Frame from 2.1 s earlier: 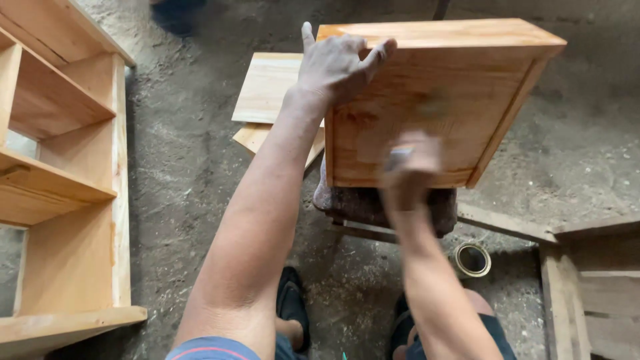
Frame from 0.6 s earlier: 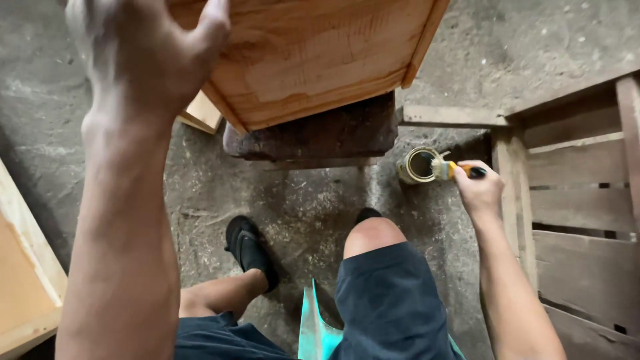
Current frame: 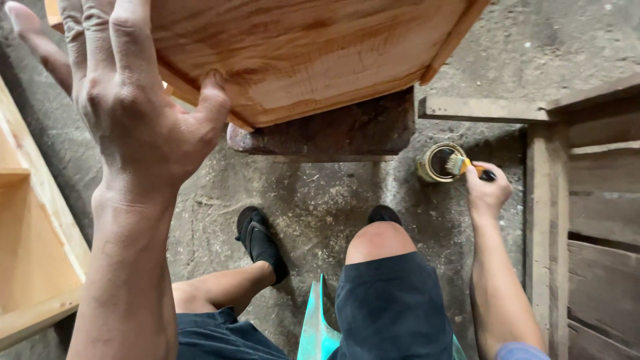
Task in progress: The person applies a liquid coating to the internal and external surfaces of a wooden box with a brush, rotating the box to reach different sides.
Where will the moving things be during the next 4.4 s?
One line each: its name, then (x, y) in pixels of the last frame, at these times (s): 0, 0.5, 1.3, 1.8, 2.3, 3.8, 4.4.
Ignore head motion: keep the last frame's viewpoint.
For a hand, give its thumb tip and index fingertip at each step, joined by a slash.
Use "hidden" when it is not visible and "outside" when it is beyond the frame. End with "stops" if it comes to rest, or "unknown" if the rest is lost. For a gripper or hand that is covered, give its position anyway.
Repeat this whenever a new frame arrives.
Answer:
varnished wooden drawer box: (315, 50) (119, 25) (131, 1) outside outside hidden hidden
yellow-handled paintbrush: (468, 168) (520, 149) (260, 101) (265, 140) (401, 72) (506, 55) outside
left hand: (181, 89)/outside (195, 26)/outside outside unknown
right hand: (471, 168)/(476, 166) (541, 169)/(543, 160) (279, 123)/(271, 111) (298, 152)/(290, 144) (399, 100)/(399, 86) (520, 68)/(522, 56) outside

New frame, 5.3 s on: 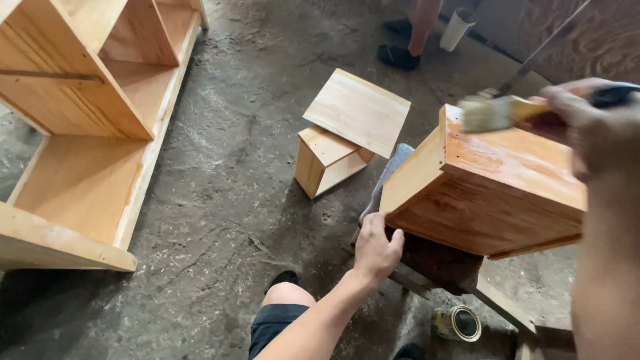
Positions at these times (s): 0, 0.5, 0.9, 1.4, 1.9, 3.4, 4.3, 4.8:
varnished wooden drawer box: (485, 185) (527, 173) (515, 180) (520, 213) (486, 190) (512, 177) (505, 166) (510, 163)
yellow-handled paintbrush: (535, 110) (599, 266) (519, 213) (573, 208) (616, 358) (614, 276) (595, 285) (590, 256)
left hand: (398, 229)/(385, 209) (484, 87)/(473, 69) (467, 121)/(438, 117) (463, 209)/(453, 215) (461, 155)/(460, 156) (467, 177)/(488, 161) (468, 174)/(493, 150) (470, 172)/(496, 147)
right hand: (556, 97)/(553, 102) (623, 260)/(615, 248) (549, 201)/(543, 201) (585, 184)/(580, 188) outside (589, 287)/(595, 279) (588, 299)/(590, 291) (614, 273)/(615, 265)

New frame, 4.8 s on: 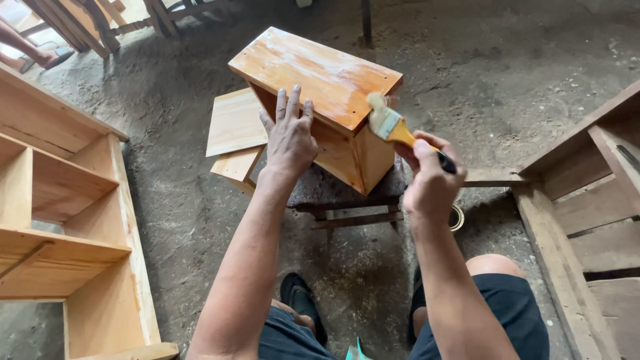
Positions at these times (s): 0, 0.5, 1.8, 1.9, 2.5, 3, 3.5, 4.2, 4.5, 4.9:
varnished wooden drawer box: (325, 105) (327, 106) (355, 115) (355, 115) (355, 115) (355, 115) (355, 115) (349, 101) (343, 101) (342, 96)
yellow-handled paintbrush: (406, 136) (388, 39) (453, 177) (474, 191) (463, 219) (493, 248) (423, 162) (431, 157) (422, 160) (407, 155)
left hand: (300, 135)/(307, 102) (300, 139)/(310, 103) (324, 160)/(315, 126) (340, 185)/(325, 157) (362, 191)/(349, 164) (361, 191)/(350, 164) (369, 72)/(347, 40) (398, 72)/(366, 41) (396, 70)/(365, 39) (391, 60)/(364, 37)
right hand: (428, 137)/(427, 129) (398, 41)/(394, 42) (464, 176)/(466, 174) (481, 189)/(482, 190) (461, 214)/(465, 213) (508, 246)/(510, 248) (438, 171)/(438, 168) (435, 157)/(432, 153) (427, 157)/(426, 151) (413, 166)/(411, 160)

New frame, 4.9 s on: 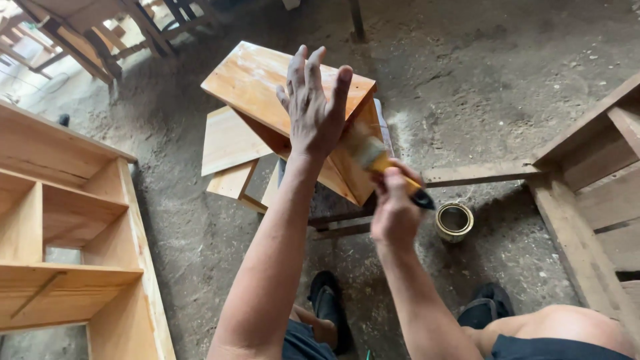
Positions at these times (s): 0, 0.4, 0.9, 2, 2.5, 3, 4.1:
yellow-handled paintbrush: (386, 166) (367, 185) (397, 197) (379, 204) (398, 186) (408, 180) (398, 149)
left hand: (345, 77)/(319, 54) (346, 77)/(320, 58) (350, 73)/(319, 52) (357, 80)/(323, 54) (361, 76)/(322, 43) (361, 84)/(322, 53) (358, 84)/(320, 58)
right hand: (393, 178)/(392, 171) (378, 193)/(376, 183) (394, 198)/(393, 188) (385, 203)/(382, 199) (407, 184)/(404, 181) (411, 186)/(409, 179) (403, 150)/(401, 144)

